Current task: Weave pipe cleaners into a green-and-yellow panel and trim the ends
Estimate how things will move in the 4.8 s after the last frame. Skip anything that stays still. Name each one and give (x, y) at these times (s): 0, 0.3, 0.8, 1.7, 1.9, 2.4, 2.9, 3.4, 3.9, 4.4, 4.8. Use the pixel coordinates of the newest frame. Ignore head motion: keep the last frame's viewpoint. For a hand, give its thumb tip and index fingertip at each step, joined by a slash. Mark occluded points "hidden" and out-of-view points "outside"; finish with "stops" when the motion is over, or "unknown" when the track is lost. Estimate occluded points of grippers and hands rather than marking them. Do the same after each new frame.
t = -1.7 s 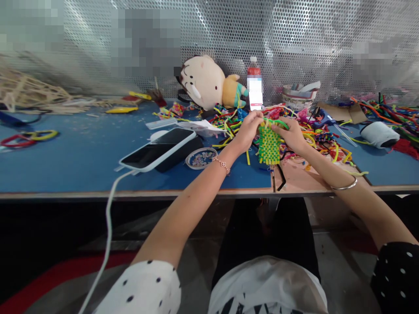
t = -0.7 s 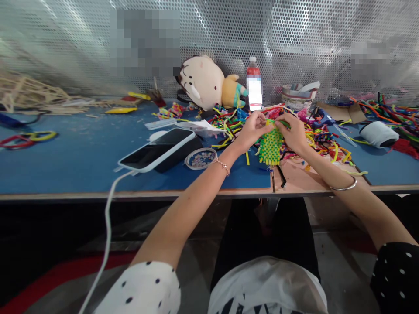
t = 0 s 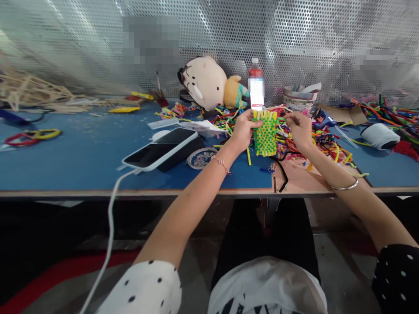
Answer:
green-and-yellow woven panel: (265, 135) (263, 135) (263, 137) (262, 136) (262, 136) (264, 138) (263, 139) (262, 140) (264, 141) (264, 143) (265, 144)
left hand: (261, 124)/(259, 115) (260, 124)/(259, 114) (262, 126)/(261, 118) (262, 125)/(259, 118) (263, 125)/(260, 118) (266, 127)/(267, 120) (265, 128)/(270, 124) (273, 128)/(268, 124) (273, 127)/(269, 123) (273, 127)/(268, 123) (274, 129)/(265, 126)
right hand: (285, 119)/(281, 120) (286, 120)/(282, 121) (281, 122)/(279, 123) (289, 116)/(284, 116) (286, 119)/(280, 118) (282, 126)/(275, 125) (277, 130)/(272, 127) (275, 128)/(275, 129) (275, 128)/(274, 125) (275, 127)/(275, 129) (279, 130)/(274, 129)

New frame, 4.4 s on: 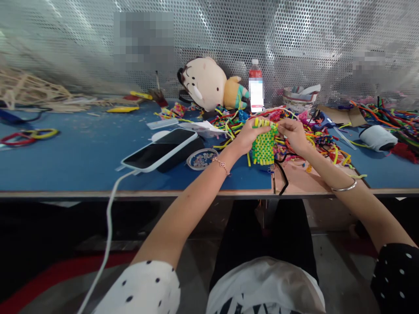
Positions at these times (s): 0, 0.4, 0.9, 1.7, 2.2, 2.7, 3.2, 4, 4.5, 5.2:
green-and-yellow woven panel: (264, 144) (265, 145) (267, 146) (277, 145) (275, 151) (276, 153) stops
green pipe cleaner: (277, 126) (277, 126) (278, 128) (288, 128) (286, 137) (283, 139) stops
left hand: (273, 129)/(268, 124) (274, 131)/(265, 127) (275, 131)/(266, 131) (285, 127)/(277, 129) (276, 139)/(275, 140) (280, 140)/(275, 142) (280, 141)/(280, 142) (282, 137)/(270, 142) (279, 142)/(275, 144) (280, 141)/(275, 145)
right hand: (275, 128)/(275, 130) (278, 131)/(274, 130) (275, 130)/(277, 129) (288, 129)/(284, 132) (288, 138)/(279, 139) (285, 139)/(280, 144) (287, 139)/(277, 142) (287, 140)/(278, 144) (285, 140)/(277, 141) (284, 142)/(279, 141)

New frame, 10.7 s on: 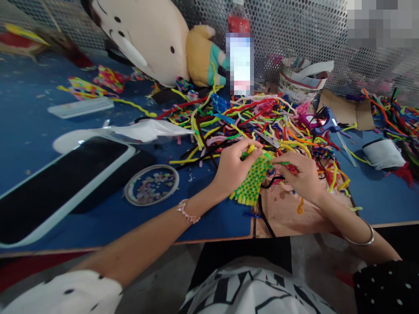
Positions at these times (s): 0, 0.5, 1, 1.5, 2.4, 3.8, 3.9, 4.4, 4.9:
green-and-yellow woven panel: (252, 178) (255, 182) (260, 192) (258, 201) (257, 200) (256, 188) (257, 188) (257, 191) (256, 192)
green pipe cleaner: (282, 163) (275, 164) (273, 164) (274, 168) (278, 161) (275, 167) (279, 167) (279, 161) (276, 162)
left hand: (264, 149)/(261, 152) (269, 156)/(265, 156) (269, 163)/(266, 166) (270, 174)/(268, 176) (269, 171)/(268, 174) (257, 157)/(262, 160) (258, 156)/(265, 159) (262, 159)/(270, 165) (262, 159)/(270, 166)
right hand: (275, 164)/(267, 165) (274, 164)/(266, 169) (274, 162)/(268, 163) (273, 163)/(270, 166) (272, 170)/(271, 156) (270, 168)/(268, 173) (270, 166)/(269, 171) (269, 164)/(273, 165) (273, 162)/(276, 162)

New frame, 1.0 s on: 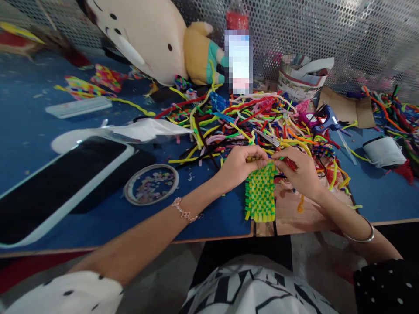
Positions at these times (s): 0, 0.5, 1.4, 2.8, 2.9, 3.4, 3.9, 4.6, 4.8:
green-and-yellow woven panel: (260, 191) (258, 200) (257, 199) (256, 186) (257, 187) (256, 190) stops
green pipe cleaner: (272, 163) (274, 167) (278, 160) (275, 166) (279, 165) (279, 160) (275, 161) (279, 155) (279, 156)
left hand: (269, 162)/(266, 165) (270, 172)/(268, 175) (269, 169)/(268, 172) (257, 156)/(262, 159) (258, 155)/(265, 158) (262, 157)/(270, 164) (262, 158)/(270, 165) (264, 162)/(268, 168) (265, 162)/(269, 169)
right hand: (274, 160)/(267, 162) (273, 161)/(270, 165) (272, 168)/(271, 154) (270, 167)/(268, 172) (270, 165)/(269, 169) (269, 163)/(272, 163) (272, 160)/(276, 161) stops

